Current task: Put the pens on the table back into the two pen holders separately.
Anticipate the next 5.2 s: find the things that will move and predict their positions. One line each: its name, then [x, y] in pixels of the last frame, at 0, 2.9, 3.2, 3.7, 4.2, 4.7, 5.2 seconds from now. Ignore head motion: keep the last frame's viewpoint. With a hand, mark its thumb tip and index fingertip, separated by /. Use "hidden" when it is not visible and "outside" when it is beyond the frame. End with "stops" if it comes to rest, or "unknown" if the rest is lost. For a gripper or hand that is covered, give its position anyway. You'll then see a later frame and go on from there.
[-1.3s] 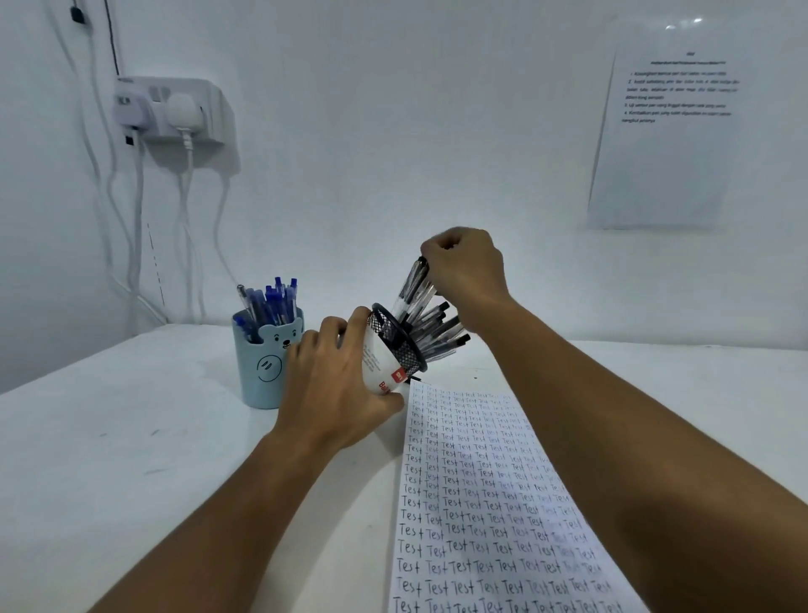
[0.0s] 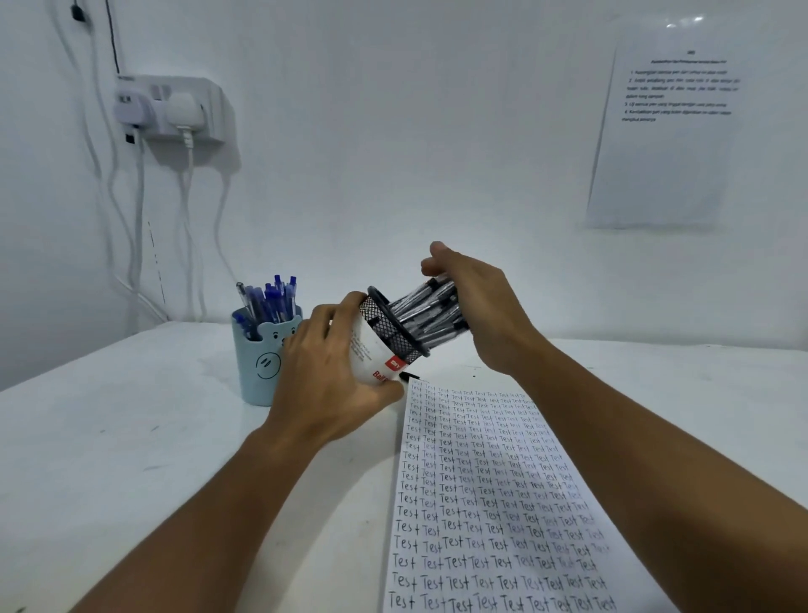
black mesh pen holder with red and white label: [377, 341] [281, 317] [279, 314] [283, 315] [332, 336] [365, 352] [390, 356]
bunch of black pens: hidden hidden hidden [432, 328] [458, 394] [517, 335] [539, 161]
left hand: [398, 382]/[366, 295] [301, 355]/[276, 264] [303, 352]/[278, 259] [306, 353]/[283, 261] [349, 380]/[336, 288] [383, 397]/[366, 302] [406, 404]/[382, 304]
right hand: [430, 243]/[415, 267] [313, 379]/[315, 368] [344, 348]/[339, 346] [407, 330]/[411, 330] [497, 408]/[467, 397] [511, 349]/[516, 342] [498, 164]/[506, 162]

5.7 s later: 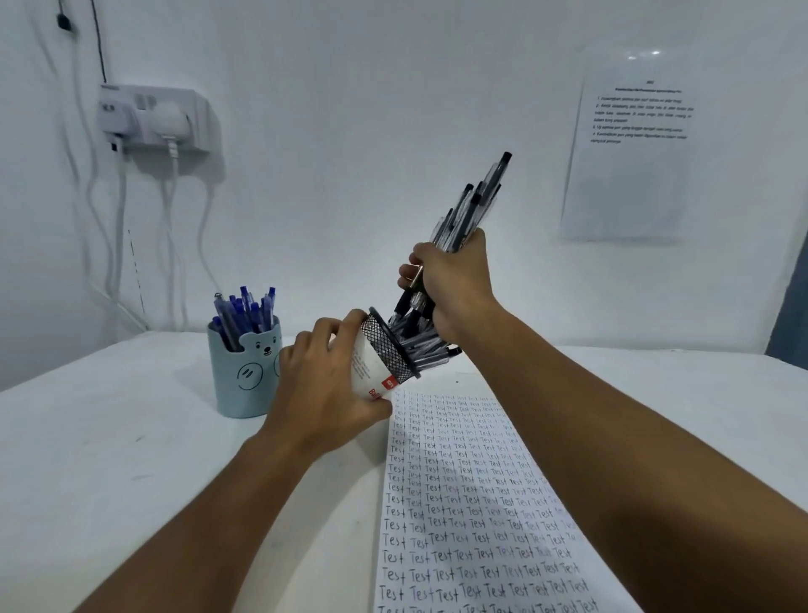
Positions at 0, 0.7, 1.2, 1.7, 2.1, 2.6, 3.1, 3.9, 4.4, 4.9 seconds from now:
black mesh pen holder with red and white label: [374, 359] [372, 356] [368, 355] [372, 358] [374, 358] [375, 353] [393, 363] [396, 371] [402, 373] [395, 365]
bunch of black pens: [452, 243] [435, 270] [420, 289] [424, 298] [416, 302] [412, 289] [429, 305] [431, 321] [437, 325] [427, 315]
left hand: [390, 401]/[361, 315] [385, 399]/[355, 317] [383, 398]/[348, 315] [388, 402]/[354, 315] [389, 403]/[357, 314] [393, 393]/[355, 310] [408, 408]/[389, 317] [409, 417]/[393, 315] [414, 423]/[398, 315] [413, 411]/[390, 309]
right hand: [422, 254]/[439, 237] [435, 228]/[451, 238] [473, 232]/[443, 245] [484, 263]/[481, 242] [435, 270]/[440, 264] [398, 299]/[458, 252] [421, 272]/[467, 224] [438, 273]/[420, 284] [460, 273]/[422, 289] [449, 287]/[420, 283]

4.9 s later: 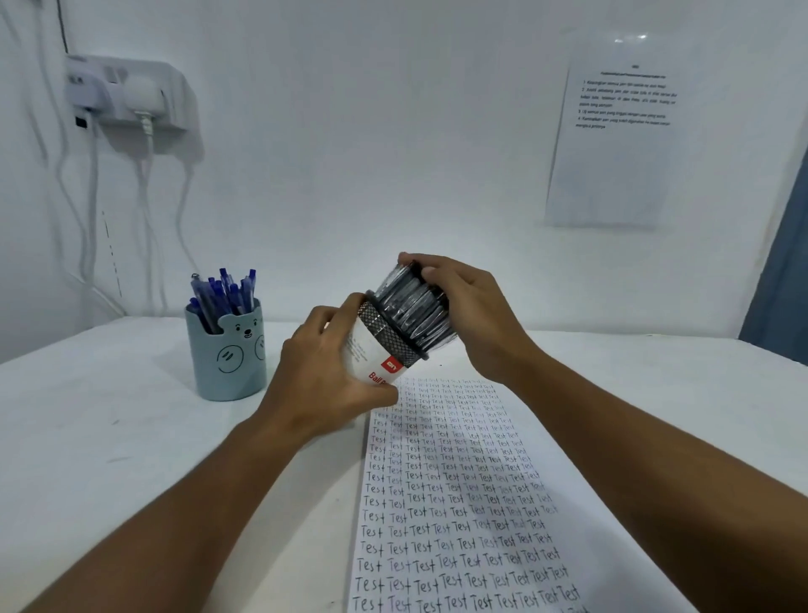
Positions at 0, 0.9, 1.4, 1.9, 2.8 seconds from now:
black mesh pen holder with red and white label: [376, 346] [381, 347] [407, 334] [515, 354] [513, 352]
light blue bear pen holder with blue pens: [227, 353] [227, 353] [227, 353] [227, 353] [417, 322]
left hand: [394, 391]/[371, 290] [390, 393]/[371, 298] [402, 358]/[361, 287] [285, 341]/[204, 277] [414, 328]/[346, 254]
right hand: [430, 269]/[402, 264] [401, 312]/[418, 266] [421, 312]/[458, 243] [489, 323]/[520, 260] [489, 322]/[519, 266]

